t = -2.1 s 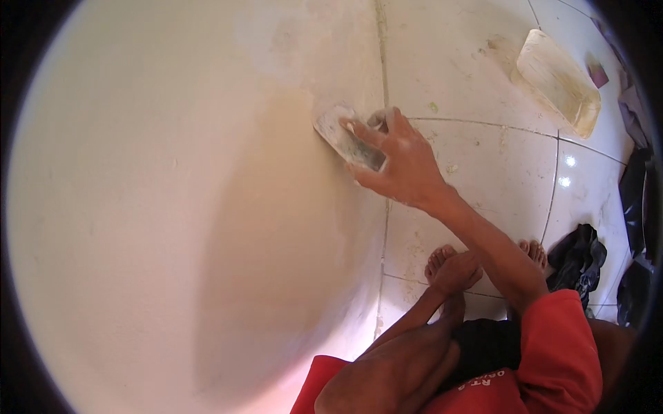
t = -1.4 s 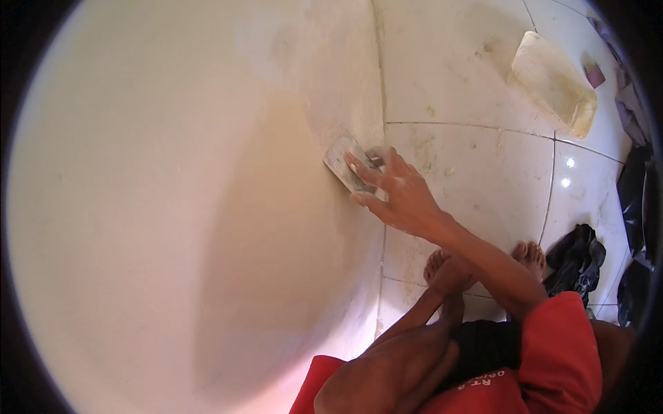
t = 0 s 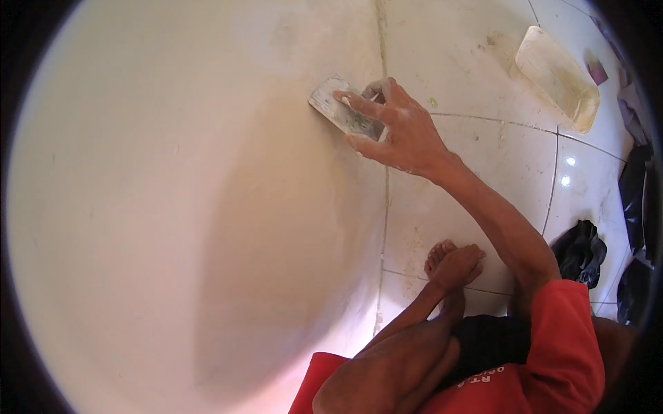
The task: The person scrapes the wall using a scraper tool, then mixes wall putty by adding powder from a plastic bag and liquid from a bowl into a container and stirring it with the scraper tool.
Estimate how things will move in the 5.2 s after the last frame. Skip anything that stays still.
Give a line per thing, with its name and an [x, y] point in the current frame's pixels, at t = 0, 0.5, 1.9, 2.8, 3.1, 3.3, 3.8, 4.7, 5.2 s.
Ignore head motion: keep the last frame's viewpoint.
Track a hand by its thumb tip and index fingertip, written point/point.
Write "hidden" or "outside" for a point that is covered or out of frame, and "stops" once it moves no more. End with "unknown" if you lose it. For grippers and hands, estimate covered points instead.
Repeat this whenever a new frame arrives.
flat scraper with green stains: [346, 109] [352, 184] [365, 75] [367, 84] [351, 126] [360, 180] [337, 108] [359, 123] [376, 155]
right hand: [351, 139]/[341, 94] [354, 216]/[351, 173] [365, 98]/[369, 61] [369, 82]/[371, 78] [349, 150]/[358, 117] [359, 208]/[361, 166] [337, 140]/[340, 96] [362, 114]/[363, 120] [361, 171]/[374, 137]

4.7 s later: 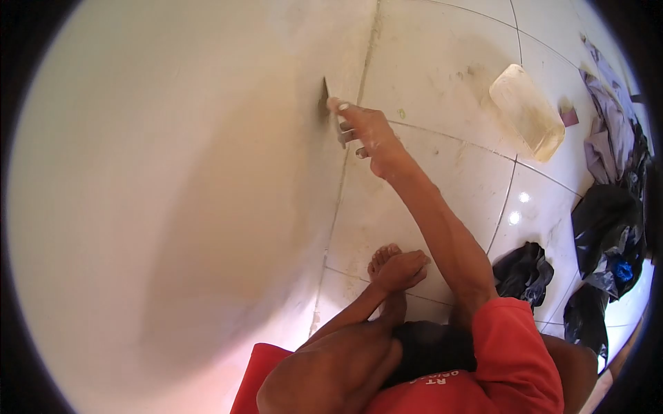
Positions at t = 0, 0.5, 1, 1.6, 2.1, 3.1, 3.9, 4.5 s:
flat scraper with green stains: [334, 112] [343, 142] [327, 184] [333, 194] [332, 210] [524, 202] [509, 200] [576, 157]
left hand: [424, 268]/[423, 263] [425, 268]/[420, 264] [421, 274]/[421, 265] [421, 271]/[421, 259] [421, 268]/[420, 256] [428, 268]/[428, 263] [463, 235]/[462, 233] [517, 114]/[503, 122]
right hand: [340, 101]/[337, 112] [328, 151]/[344, 127] [327, 203]/[334, 171] [332, 211]/[340, 184] [342, 224]/[343, 206] [547, 205]/[522, 194] [519, 209]/[512, 196] [575, 173]/[582, 159]

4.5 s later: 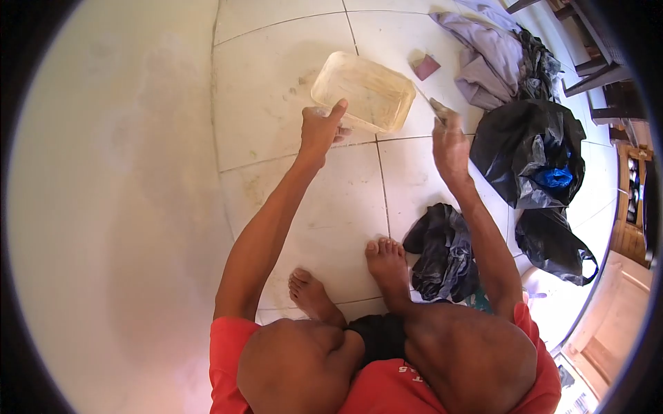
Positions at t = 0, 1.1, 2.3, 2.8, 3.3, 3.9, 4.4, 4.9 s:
flat scraper with green stains: [431, 106] [393, 149] [382, 194] [388, 141] [368, 172] [361, 181] [354, 151] [339, 161]
cream rectangular plastic container: [363, 92] [339, 104] [331, 116] [337, 122] [366, 125] [357, 138] [389, 115] [389, 115]
left hand: [343, 102]/[337, 116] [308, 107]/[298, 108] [295, 118]/[285, 120] [315, 117]/[298, 117] [336, 124]/[322, 116] [327, 140]/[313, 137] [347, 172]/[339, 169] [328, 275]/[324, 268]
right hand: [436, 122]/[439, 104] [400, 158]/[397, 150] [395, 210]/[381, 198] [397, 132]/[403, 120] [369, 161]/[379, 159] [363, 163]/[363, 169] [380, 151]/[364, 143] [359, 138]/[335, 141]

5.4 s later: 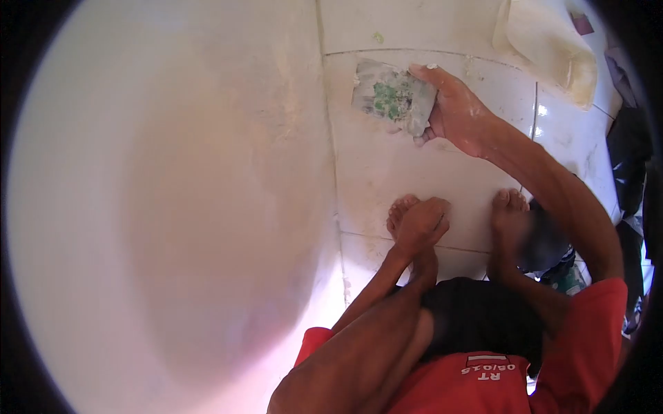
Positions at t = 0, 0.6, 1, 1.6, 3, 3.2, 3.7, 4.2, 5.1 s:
flat scraper with green stains: [394, 97] [366, 95] [349, 86] [306, 103] hidden hidden hidden hidden [616, 125]
left hand: [446, 217]/[446, 208] [439, 231]/[436, 223] [440, 226]/[440, 212] [442, 223]/[446, 204] [413, 145]/[365, 134] [417, 79]/[361, 72] [404, 66]/[351, 66] outside [506, 38]/[496, 41]
right hand: [410, 66]/[387, 92] [365, 102]/[372, 118] [349, 99]/[352, 99] [315, 128]/[323, 92] unknown

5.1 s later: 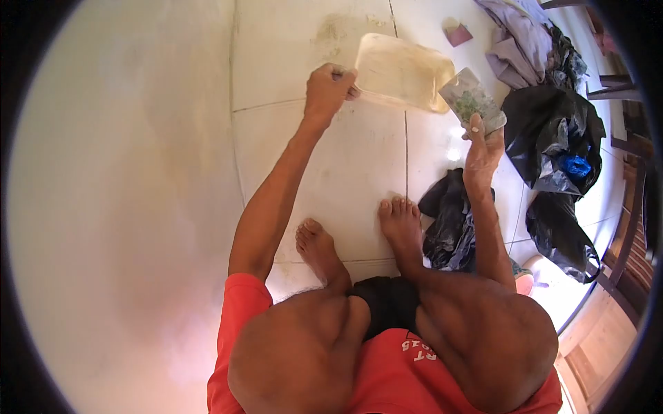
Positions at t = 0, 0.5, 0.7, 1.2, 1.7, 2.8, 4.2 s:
flat scraper with green stains: [471, 102] [384, 142] [374, 146] [341, 155] [340, 156] [335, 157] [332, 151]
cream rectangular plastic container: [404, 73] [373, 58] stops
crumpled black cloth: [450, 223] [450, 223] [450, 223] [450, 223] [454, 214] [463, 174] [463, 174]
left hand: [355, 73]/[351, 77] [360, 164]/[363, 166] [360, 176]/[366, 171] [331, 177]/[332, 172] [330, 179]/[330, 173] [326, 181]/[326, 174] [321, 175]/[321, 168]
right hand: [471, 117]/[475, 112] [401, 156]/[391, 152] [385, 160]/[380, 155] [465, 204]/[471, 198] [461, 211]/[476, 194] [503, 170]/[505, 166] [431, 315]/[429, 309]

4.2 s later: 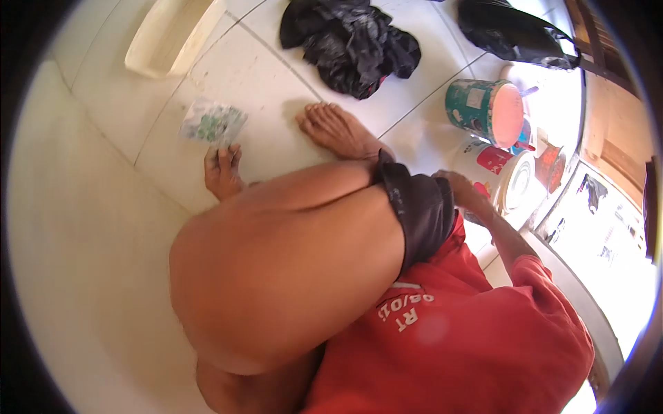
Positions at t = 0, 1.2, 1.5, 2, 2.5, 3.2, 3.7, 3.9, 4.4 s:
flat scraper with green stains: [212, 123] [213, 123] [208, 121] [210, 116] [208, 111] [195, 129] [190, 127] [177, 124] [226, 73]
small dusty black plastic bag: hidden [481, 212] [481, 212] [475, 218] [427, 185] [279, 86] [263, 69] [272, 78] [282, 69]
left hand: [220, 150]/[218, 144] [219, 149]/[216, 143] [216, 145]/[212, 139] [215, 139]/[212, 134] [211, 137]/[210, 131] [201, 154]/[201, 147] [193, 153]/[192, 145] [173, 154]/[175, 144] [219, 107]/[221, 103]
right hand: [438, 188]/[432, 183] [416, 213]/[415, 210] [410, 199]/[410, 196] [409, 187]/[409, 182] [406, 167]/[406, 159] [271, 66]/[270, 61] [258, 62]/[253, 60] [261, 81]/[264, 71] [277, 81]/[275, 81]

